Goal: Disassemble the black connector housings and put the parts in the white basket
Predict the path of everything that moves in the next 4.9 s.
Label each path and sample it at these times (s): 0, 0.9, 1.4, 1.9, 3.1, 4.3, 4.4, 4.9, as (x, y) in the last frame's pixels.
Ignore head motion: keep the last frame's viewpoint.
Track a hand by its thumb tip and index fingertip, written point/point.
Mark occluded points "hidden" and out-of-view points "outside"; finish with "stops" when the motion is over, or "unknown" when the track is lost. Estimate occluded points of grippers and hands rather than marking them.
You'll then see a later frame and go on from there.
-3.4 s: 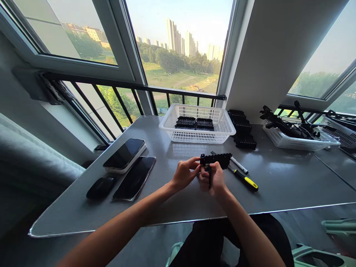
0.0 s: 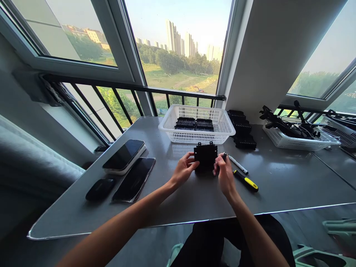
black connector housing: (205, 156) (212, 160) (212, 160) (202, 154) (199, 166) (211, 157) (212, 156) (211, 153)
small blue-handled knife: (222, 159) (214, 170) (215, 170) (225, 158) (224, 162) (234, 160) (234, 160) (210, 174)
left hand: (201, 161)/(199, 156) (203, 168)/(202, 164) (202, 168)/(202, 164) (198, 159)/(193, 155) (199, 165)/(200, 160) (203, 165)/(202, 154) (203, 164)/(201, 153) (201, 164)/(197, 151)
right hand: (217, 158)/(218, 163) (214, 162)/(214, 171) (217, 161)/(216, 170) (221, 155)/(225, 162) (210, 164)/(219, 163) (222, 156)/(229, 159) (225, 154)/(230, 159) (210, 164)/(208, 173)

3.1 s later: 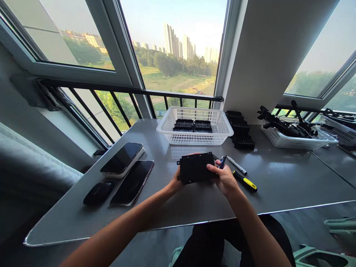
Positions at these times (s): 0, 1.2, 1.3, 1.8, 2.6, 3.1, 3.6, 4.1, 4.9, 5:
black connector housing: (197, 168) (210, 158) (210, 158) (209, 154) (213, 159) (207, 154) (210, 157) (206, 153) (200, 154) (196, 152)
small blue-handled knife: (222, 163) (232, 161) (232, 161) (209, 175) (208, 177) (217, 172) (220, 172) (227, 160) (219, 163) (215, 164)
left hand: (198, 167)/(199, 162) (201, 166)/(200, 155) (201, 166)/(199, 154) (199, 166)/(196, 153) (201, 170)/(201, 158) (198, 165)/(195, 153) (198, 166)/(196, 154) (197, 163)/(194, 152) (193, 159)/(189, 154) (191, 157)/(187, 152)
right hand: (208, 166)/(217, 164) (220, 157)/(227, 160) (223, 155)/(228, 160) (208, 165)/(207, 174) (206, 168)/(208, 176) (217, 162)/(216, 171) (219, 164)/(220, 170) (220, 156)/(223, 164) (216, 160)/(217, 163) (213, 164)/(214, 166)

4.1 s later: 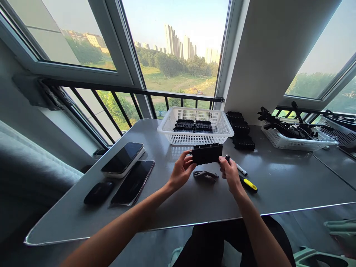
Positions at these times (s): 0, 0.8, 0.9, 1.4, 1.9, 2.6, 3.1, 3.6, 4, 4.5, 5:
black connector housing: (207, 154) (200, 154) (197, 153) (202, 157) (208, 164) (202, 162) (199, 161) (202, 166) (205, 168) stops
small blue-handled knife: (228, 160) (218, 164) (214, 165) (217, 169) (219, 171) (222, 175) stops
flat file with yellow and black handle: (242, 179) (242, 179) (242, 179) (242, 179) (242, 179) (236, 173) (236, 169) (222, 171) (217, 173) stops
left hand: (198, 164)/(194, 153) (194, 159)/(190, 154) (192, 157)/(187, 153) (193, 163)/(189, 158) (195, 166)/(198, 171) (197, 161)/(191, 148) (195, 159)/(187, 153) (199, 164)/(192, 156) (202, 167)/(196, 162) stops
right hand: (221, 157)/(224, 165) (216, 161)/(217, 164) (213, 164)/(214, 166) (216, 167)/(216, 168) (225, 162)/(222, 167) (231, 172)/(230, 168) (238, 169)/(235, 173) (223, 169)/(227, 179) (218, 171)/(224, 179) stops

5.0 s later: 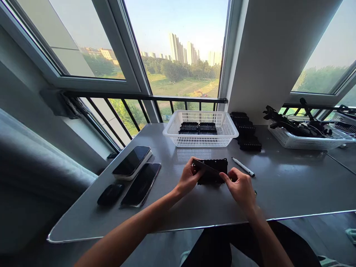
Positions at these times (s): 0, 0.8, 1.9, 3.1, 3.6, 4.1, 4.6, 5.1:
black connector housing: (211, 171) (208, 168) (209, 169) (209, 170) (215, 180) (211, 179) (209, 170) (209, 182)
flat file with yellow and black handle: (222, 175) (237, 167) (225, 173) (230, 170) (237, 168) (236, 172) stops
left hand: (208, 168)/(200, 165) (204, 167)/(197, 162) (205, 167)/(198, 163) (206, 168)/(199, 164) (213, 177)/(208, 170) (211, 172)/(208, 165) (202, 160)/(205, 155) (212, 177)/(210, 165)
right hand: (222, 173)/(229, 181) (235, 167)/(240, 176) (228, 171)/(234, 180) (230, 168)/(236, 177) (222, 172)/(234, 164) (225, 174)/(228, 172) (223, 173)/(226, 168) (223, 173)/(225, 167)

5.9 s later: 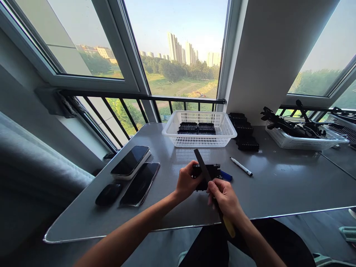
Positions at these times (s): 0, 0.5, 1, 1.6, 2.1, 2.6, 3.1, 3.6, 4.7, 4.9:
black connector housing: (206, 177) (204, 175) (203, 175) (204, 175) (203, 174) (202, 174) (201, 174) (201, 172) (210, 170) (212, 173)
flat file with yellow and black handle: (212, 191) (215, 189) (213, 189) (214, 188) (218, 184) (220, 182) (225, 178) (224, 182) (237, 169) (223, 175)
left hand: (207, 173)/(201, 170) (205, 169)/(200, 167) (205, 168)/(200, 167) (206, 169)/(201, 167) (204, 167)/(199, 166) (203, 166)/(198, 165) (203, 166)/(198, 161) (199, 161)/(195, 156) (207, 168)/(200, 163) (208, 170)/(204, 164)
right hand: (208, 181)/(208, 194) (211, 179)/(210, 191) (210, 179)/(210, 191) (209, 179)/(209, 192) (214, 176)/(213, 187) (217, 174)/(217, 185) (221, 172)/(220, 182) (213, 180)/(218, 181) (235, 169)/(234, 175) (223, 174)/(229, 181)

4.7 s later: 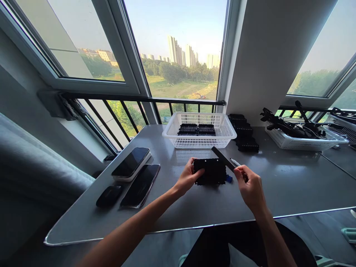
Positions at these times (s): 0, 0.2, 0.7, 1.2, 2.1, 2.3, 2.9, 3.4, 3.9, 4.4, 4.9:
flat file with yellow and black handle: (236, 170) (223, 176) (233, 174) (235, 173) (240, 170) (230, 175) (239, 170) (234, 173) (225, 176) (221, 179) (241, 171)
right hand: (235, 170)/(234, 176) (223, 175)/(229, 182) (229, 172)/(237, 181) (231, 171)/(238, 180) (236, 168)/(244, 177) (229, 170)/(236, 179) (234, 167)/(242, 177) (231, 169)/(238, 179) (224, 173)/(232, 182) (220, 176)/(228, 185) (231, 168)/(237, 169)

